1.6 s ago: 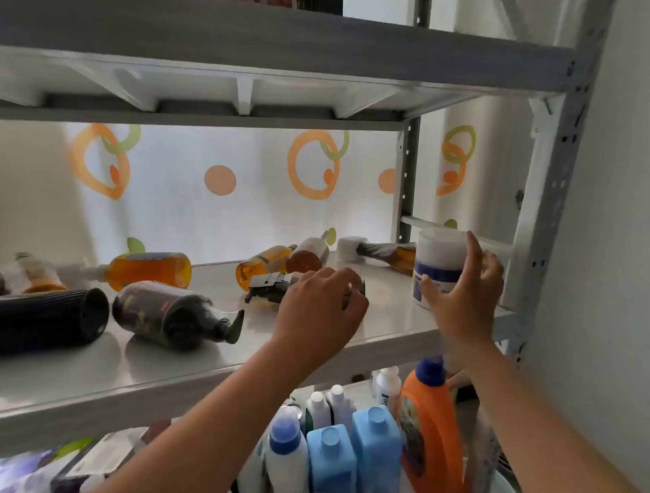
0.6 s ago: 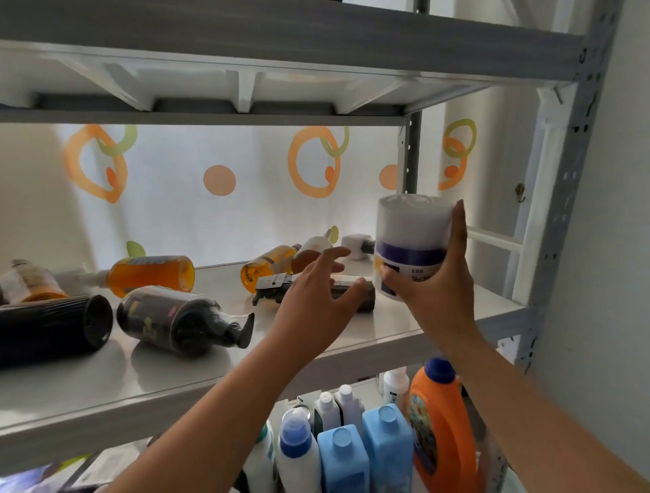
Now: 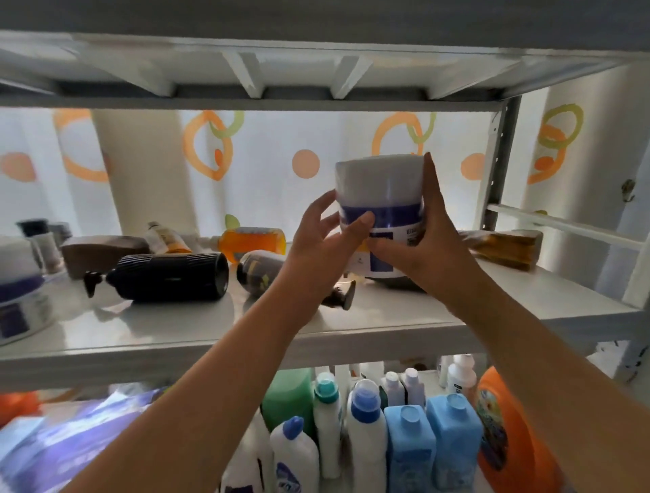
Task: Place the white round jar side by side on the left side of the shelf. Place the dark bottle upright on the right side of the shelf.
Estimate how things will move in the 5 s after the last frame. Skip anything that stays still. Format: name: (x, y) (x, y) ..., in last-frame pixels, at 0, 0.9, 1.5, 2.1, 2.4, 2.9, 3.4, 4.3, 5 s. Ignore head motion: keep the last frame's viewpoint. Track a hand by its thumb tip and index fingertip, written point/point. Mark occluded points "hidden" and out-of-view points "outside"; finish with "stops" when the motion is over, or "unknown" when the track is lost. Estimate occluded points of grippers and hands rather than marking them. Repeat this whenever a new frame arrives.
white round jar with blue band: (380, 215) (192, 252) (124, 287) (128, 285) (116, 285) (102, 285) (95, 288) (57, 288) (57, 288)
white round jar with blue band: (20, 290) (20, 290) (26, 287) (18, 289) (2, 292) outside outside outside outside
left hand: (368, 215)/(345, 190) (60, 239)/(20, 226) (13, 306)/outside (16, 310)/outside outside outside outside (90, 225)/(96, 210) (338, 257)/(346, 245)
right hand: (363, 240)/(418, 156) (108, 286)/(190, 203) (31, 321)/(111, 236) (56, 335)/(111, 246) (39, 332)/(97, 252) (21, 326)/(86, 254) (14, 329)/(81, 251) (139, 270)/(172, 214) (352, 253)/(360, 224)

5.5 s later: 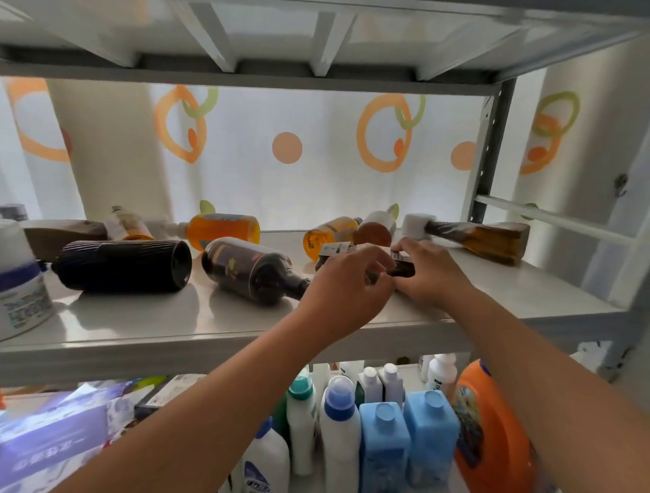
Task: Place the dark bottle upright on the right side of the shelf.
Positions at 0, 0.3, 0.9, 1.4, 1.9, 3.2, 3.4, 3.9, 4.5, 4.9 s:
dark green pump bottle: (376, 261) (396, 270) (478, 276) (515, 274) (515, 266) (537, 275) stops
dark brown pump bottle: (247, 270) (247, 270) (247, 270) (247, 270) (247, 270) (247, 270) (247, 270) (240, 283) (281, 264) (328, 254)
left hand: (388, 272)/(395, 260) (402, 285)/(411, 276) (474, 294)/(469, 285) (521, 288)/(498, 282) (533, 288)/(513, 267) (354, 209)/(349, 213) (293, 224)/(294, 226) (256, 322)/(264, 247) (288, 297)/(271, 235) (350, 282)/(312, 230)
right hand: (381, 277)/(388, 249) (409, 288)/(412, 257) (482, 287)/(504, 259) (523, 296)/(544, 261) (519, 281)/(542, 251) (323, 274)/(331, 254) (273, 289)/(286, 274) (266, 292)/(279, 275) (298, 249)/(318, 225) (350, 205)/(383, 176)

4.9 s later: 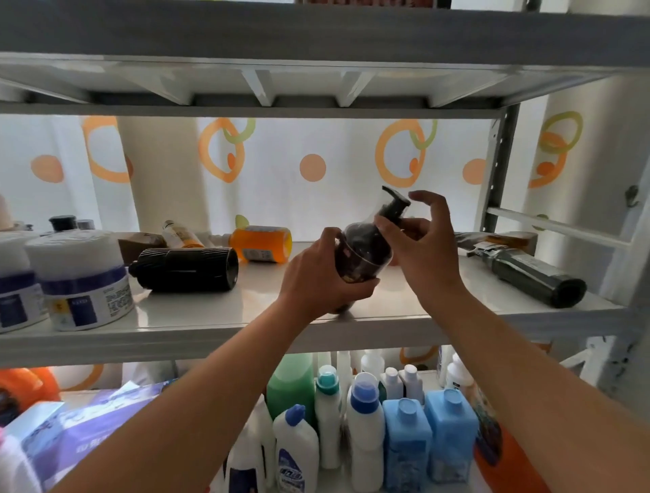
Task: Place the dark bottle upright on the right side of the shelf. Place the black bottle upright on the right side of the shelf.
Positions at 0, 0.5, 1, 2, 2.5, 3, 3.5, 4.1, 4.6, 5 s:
dark brown pump bottle: (360, 256) (413, 256) (453, 284) (479, 275) (496, 276) (494, 278) (479, 268) (499, 267) stops
black ribbed pump bottle: (187, 269) (187, 269) (187, 269) (187, 269) (187, 269) (187, 269) (187, 269) (187, 269) (216, 272) (217, 272)
left hand: (377, 279)/(345, 238) (448, 257)/(403, 242) (478, 249)/(468, 269) (457, 259)/(454, 257) (469, 265)/(469, 258) (466, 263)/(465, 255) (421, 246)/(429, 244) (287, 235)/(296, 231) (178, 255)/(180, 239) (194, 279)/(185, 248)
right hand: (379, 216)/(405, 194) (424, 300)/(440, 232) (469, 298)/(473, 245) (484, 283)/(518, 252) (502, 282)/(536, 256) (509, 280)/(537, 255) (487, 265)/(502, 241) (306, 269)/(317, 245) (208, 288)/(218, 242) (205, 284)/(214, 249)

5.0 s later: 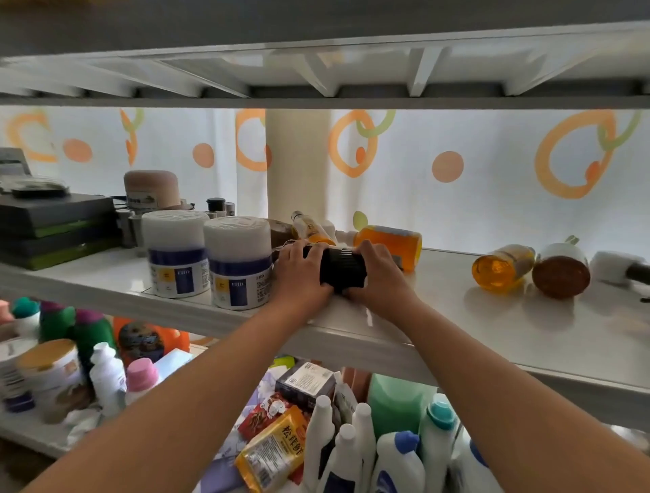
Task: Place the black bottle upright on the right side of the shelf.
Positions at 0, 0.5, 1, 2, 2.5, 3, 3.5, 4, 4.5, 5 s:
black ribbed pump bottle: (333, 267) (382, 279) (474, 300) (644, 337) outside outside outside outside outside outside
left hand: (329, 277)/(323, 243) (374, 297)/(356, 245) (469, 304)/(455, 258) (636, 321)/(613, 283) (627, 330)/(640, 271) (646, 332)/outside (614, 314)/(648, 280) (637, 310)/(640, 283) outside outside
right hand: (341, 284)/(353, 249) (411, 312)/(425, 271) (533, 324)/(544, 289) outside outside outside outside outside outside outside

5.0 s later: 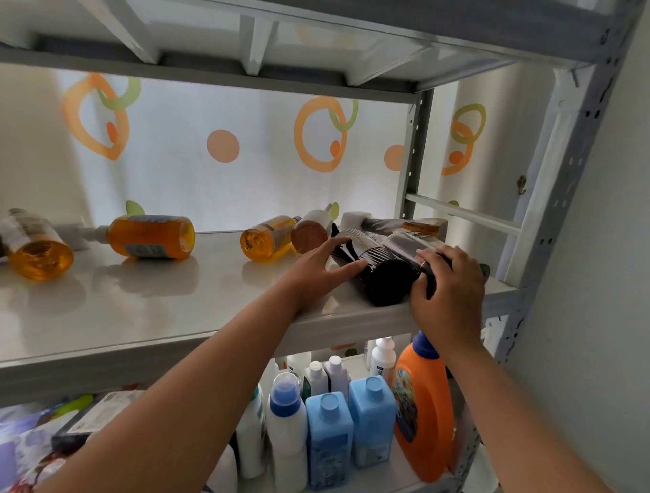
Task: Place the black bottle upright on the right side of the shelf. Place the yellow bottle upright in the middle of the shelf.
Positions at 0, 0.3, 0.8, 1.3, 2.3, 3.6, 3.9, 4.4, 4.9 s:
black ribbed pump bottle: (380, 271) (376, 270) (373, 269) (332, 250) stops
yellow bottle with silver cap: (267, 238) (267, 238) (267, 238) (267, 238) (257, 241) (267, 262) (272, 266) (303, 267) (315, 271)
left hand: (362, 261)/(352, 236) (362, 263)/(350, 239) (340, 241)/(342, 236) (279, 222)/(279, 218) (233, 224)/(240, 225) (247, 233)/(246, 234) (269, 247)/(261, 237) (292, 263)/(287, 238) (303, 268)/(299, 241)
right hand: (421, 275)/(425, 252) (414, 287)/(416, 256) (418, 276)/(417, 252) (332, 234)/(335, 212) (251, 255)/(261, 232) (245, 253)/(270, 246) (240, 273)/(266, 233) (276, 269)/(300, 233) (288, 275)/(311, 236)

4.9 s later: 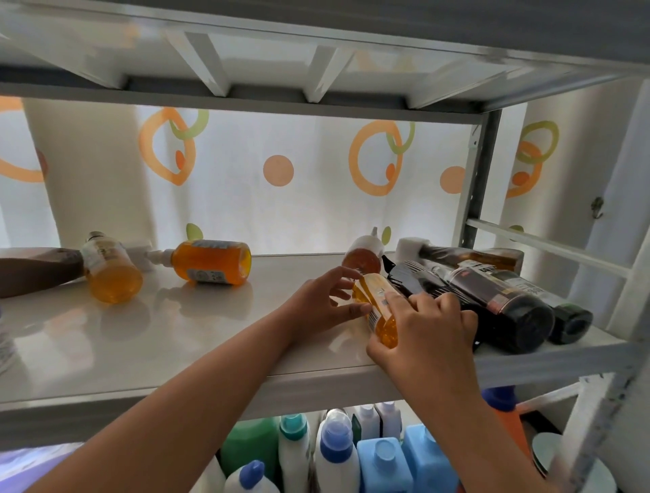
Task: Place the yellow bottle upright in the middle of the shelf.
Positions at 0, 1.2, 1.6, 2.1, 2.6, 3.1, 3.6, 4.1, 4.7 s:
yellow bottle with silver cap: (379, 307) (370, 294) (403, 311) stops
yellow bottle with silver cap: (110, 269) (110, 269) (110, 269) (106, 265) (98, 265) (103, 265) (149, 243) (206, 239) (287, 271)
left hand: (368, 305)/(362, 274) (335, 279)/(332, 271) (233, 257)/(234, 246) (77, 253)/(76, 261) (111, 259)/(101, 266) (116, 265)/(71, 264) (155, 262)/(124, 246) (217, 267)/(199, 236) (303, 297)/(291, 269)
right hand: (360, 317)/(384, 273) (339, 305)/(365, 280) (235, 288)/(259, 263) (120, 288)/(150, 258) (93, 294)/(108, 249) (91, 305)/(112, 272) (131, 277)/(160, 249) (188, 280)/(220, 253) (269, 302)/(302, 272)

